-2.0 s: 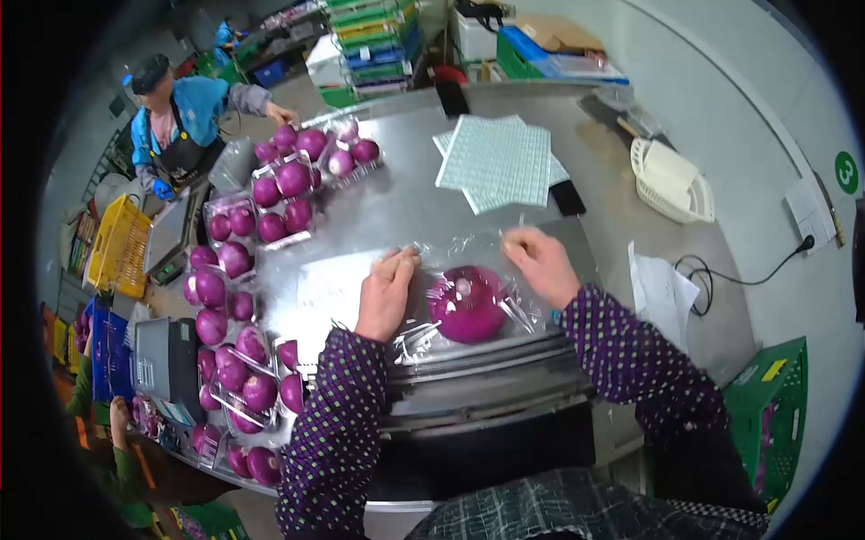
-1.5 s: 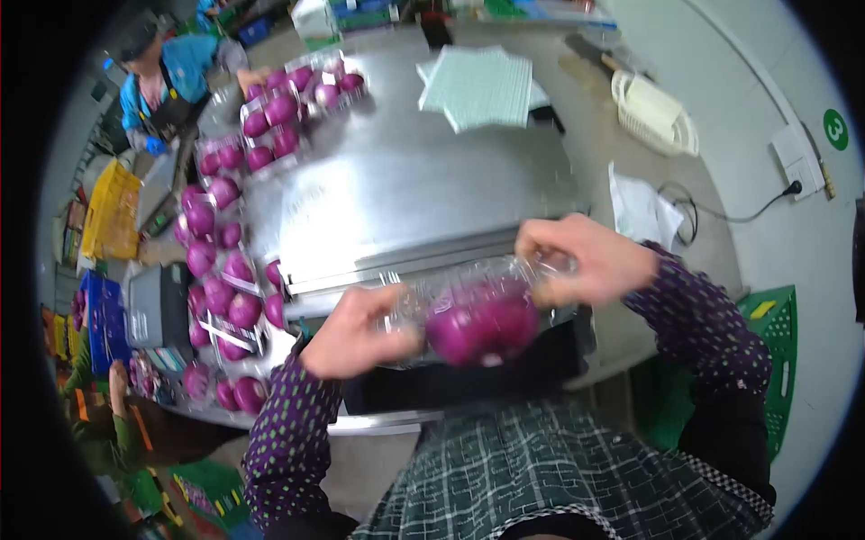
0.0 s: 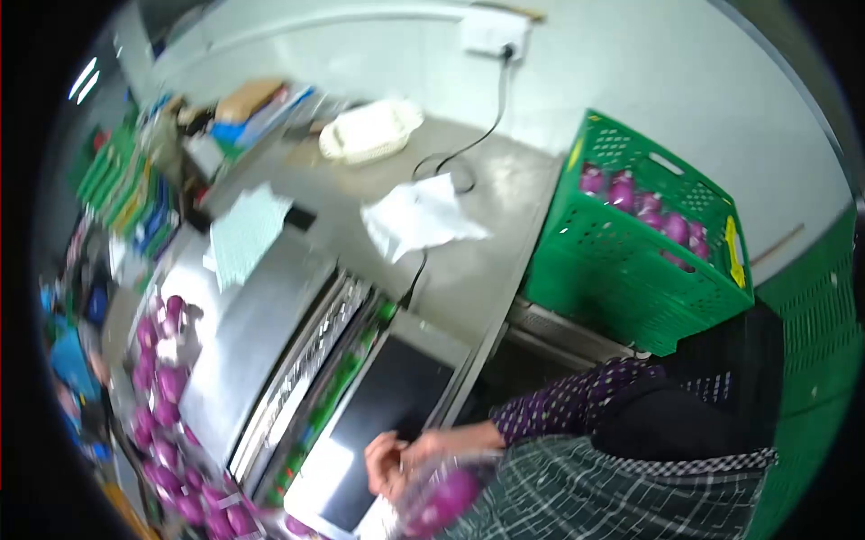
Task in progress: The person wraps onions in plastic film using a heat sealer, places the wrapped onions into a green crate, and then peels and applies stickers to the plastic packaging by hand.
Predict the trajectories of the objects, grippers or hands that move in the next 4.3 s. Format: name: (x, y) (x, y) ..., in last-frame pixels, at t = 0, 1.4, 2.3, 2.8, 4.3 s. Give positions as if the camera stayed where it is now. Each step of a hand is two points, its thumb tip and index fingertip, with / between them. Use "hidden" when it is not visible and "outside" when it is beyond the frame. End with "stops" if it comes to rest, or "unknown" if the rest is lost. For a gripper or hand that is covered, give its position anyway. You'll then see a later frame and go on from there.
clear tray with two red onions: (236, 521) (236, 521) (211, 526) (243, 348) (249, 354)
left hand: (412, 453)/(403, 449) (283, 524)/(288, 518) outside (239, 397)/(239, 391) (214, 379)/(238, 386)
right hand: (421, 478)/(423, 482) (421, 120)/(411, 117) (196, 494)/(197, 490) (230, 299)/(238, 295) (237, 315)/(237, 308)

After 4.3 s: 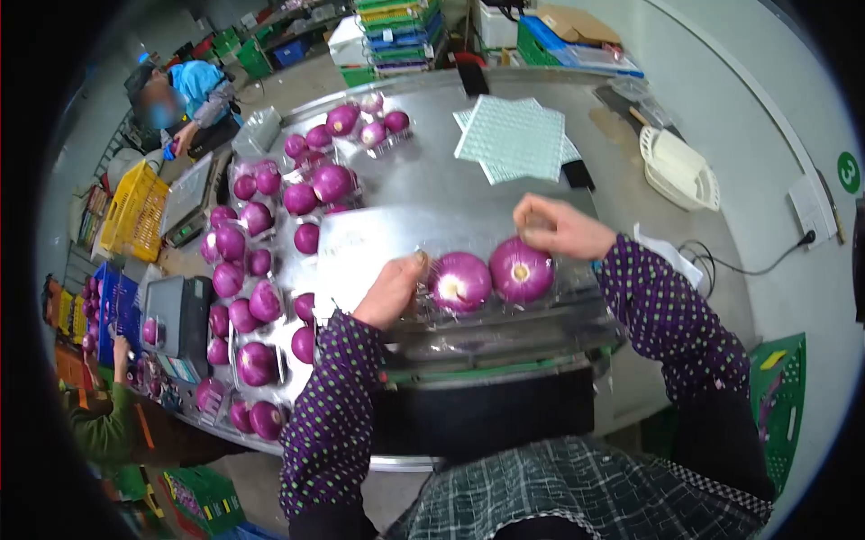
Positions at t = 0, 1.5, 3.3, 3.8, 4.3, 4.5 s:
clear tray with two red onions: (489, 277) (525, 417) (754, 485) hidden hidden hidden
left hand: (421, 254)/(430, 276) (414, 411)/(425, 423) (736, 471)/(741, 448) (693, 456)/(687, 452) (267, 403)/(267, 398) (229, 368)/(230, 371)
right hand: (522, 240)/(521, 230) (629, 390)/(622, 392) (768, 460)/(763, 445) (791, 401)/(795, 388) (717, 271)/(707, 250) (272, 361)/(282, 363)

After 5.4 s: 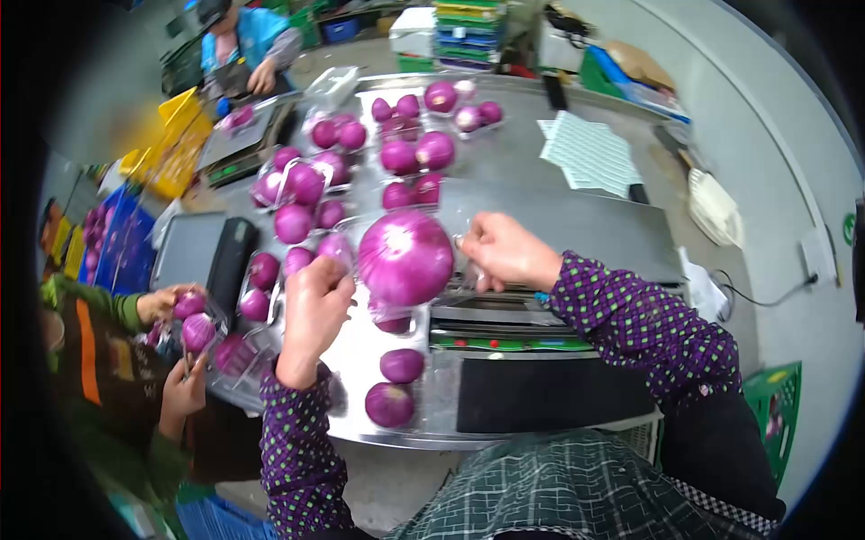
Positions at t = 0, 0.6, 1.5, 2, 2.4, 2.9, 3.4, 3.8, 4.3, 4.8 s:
clear tray with one large red onion: (406, 258) (623, 243) (643, 235) (646, 249) (634, 397) (631, 378) (635, 430) (612, 445) (627, 440) (620, 438)
clear plastic wrapping film: hidden hidden (643, 205) (626, 259) hidden hidden hidden hidden hidden hidden
left hand: (347, 279)/(348, 276) (580, 246)/(568, 241) (598, 154)/(600, 168) (600, 222)/(588, 241) (594, 389)/(577, 402) (539, 388)/(538, 388) (475, 442)/(484, 453) (521, 444)/(521, 453) (563, 438)/(552, 451) (513, 429)/(515, 450)
right hand: (462, 246)/(474, 253) (659, 242)/(659, 255) (696, 180)/(686, 181) (657, 225)/(647, 237) (653, 380)/(647, 371) (675, 380)/(670, 383) (686, 397)/(682, 406) (656, 423)/(652, 431) (672, 417)/(667, 426) (670, 421)/(666, 431)

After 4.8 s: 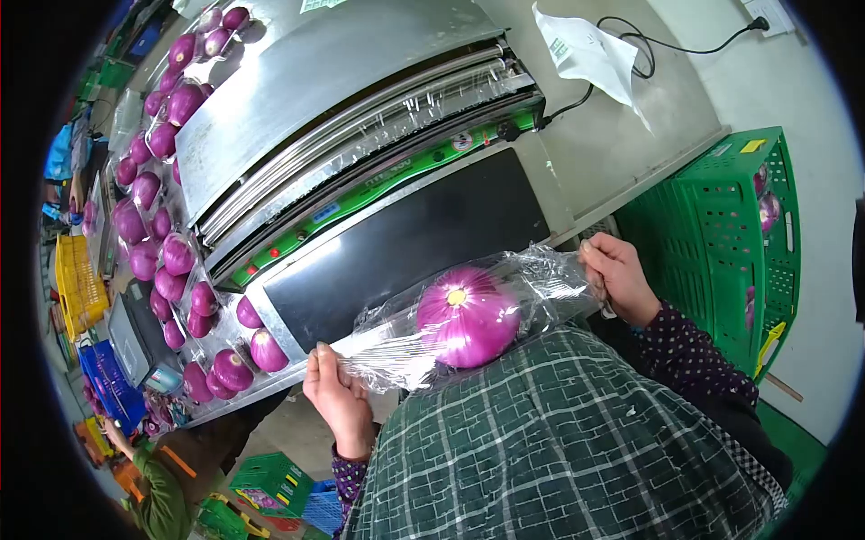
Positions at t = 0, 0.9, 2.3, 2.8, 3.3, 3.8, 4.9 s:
clear tray with one large red onion: (466, 316) (589, 436) hidden hidden hidden hidden hidden
clear tray with one dark red onion: (197, 382) (197, 382) (197, 382) (197, 382) (193, 389) (149, 294) (318, 52)
left hand: (324, 345)/(335, 370) (544, 537)/(649, 450) unknown
right hand: (583, 247)/(583, 265) (494, 351)/(474, 354) unknown

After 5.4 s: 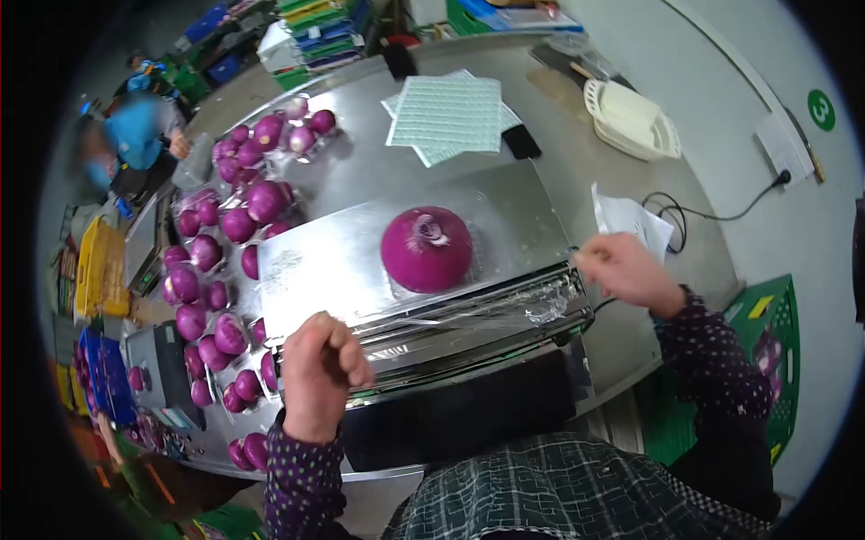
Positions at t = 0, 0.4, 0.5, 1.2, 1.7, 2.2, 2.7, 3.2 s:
clear tray with one dark red onion: (426, 250) (426, 250) (426, 250) (426, 250) (478, 414) (461, 416) (468, 419) (469, 473)
clear plastic wrapping film: (466, 321) (452, 337) (455, 344) (424, 232) (470, 384) (472, 413) (479, 420) (490, 469)
left hand: (321, 316)/(336, 345) (331, 368)/(346, 395) (328, 395)/(344, 420) (363, 228)/(362, 220) (420, 420)/(421, 402) (352, 424)/(351, 427) (353, 448)/(363, 456) (429, 478)/(433, 469)
right hand: (580, 255)/(589, 273) (554, 297)/(566, 310) (575, 305)/(583, 325) (468, 191)/(468, 194) (524, 390)/(518, 358) (590, 347)/(582, 344) (581, 386)/(579, 389) (543, 443)/(543, 444)

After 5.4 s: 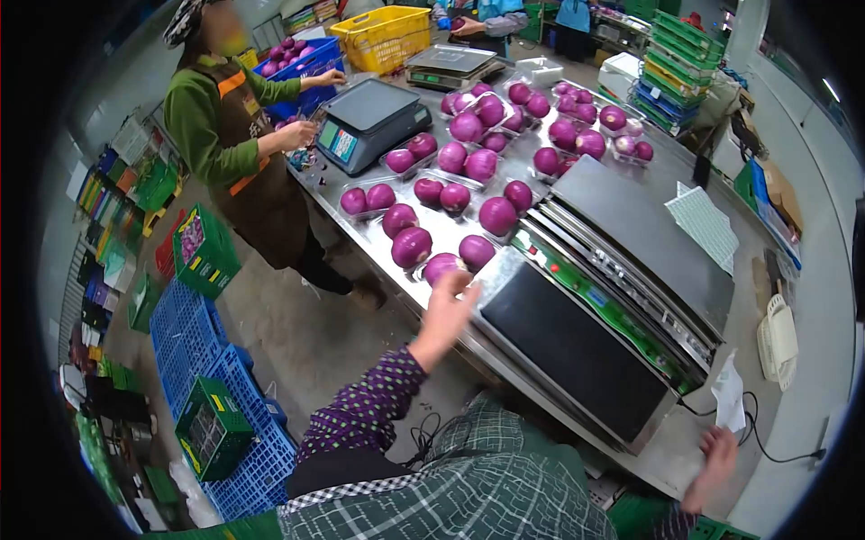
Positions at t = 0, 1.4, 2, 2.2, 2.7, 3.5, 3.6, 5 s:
clear tray with two dark red onions: (406, 235) (623, 197) (670, 232) (666, 234) (665, 235) (680, 245) (681, 244) (683, 289)
left hand: (480, 288)/(471, 282) (580, 180)/(577, 175) (656, 244)/(665, 198) (652, 248)/(659, 200) (652, 249)/(657, 198) (659, 235)/(644, 206) (618, 231)/(599, 218) (653, 242)/(645, 251)
right hand: (724, 444)/(724, 434) (649, 185)/(649, 185) (673, 233)/(691, 216) (663, 230)/(686, 207) (668, 247)/(678, 216) (705, 274)/(721, 265) (721, 325)/(725, 331) (722, 284)/(711, 279)

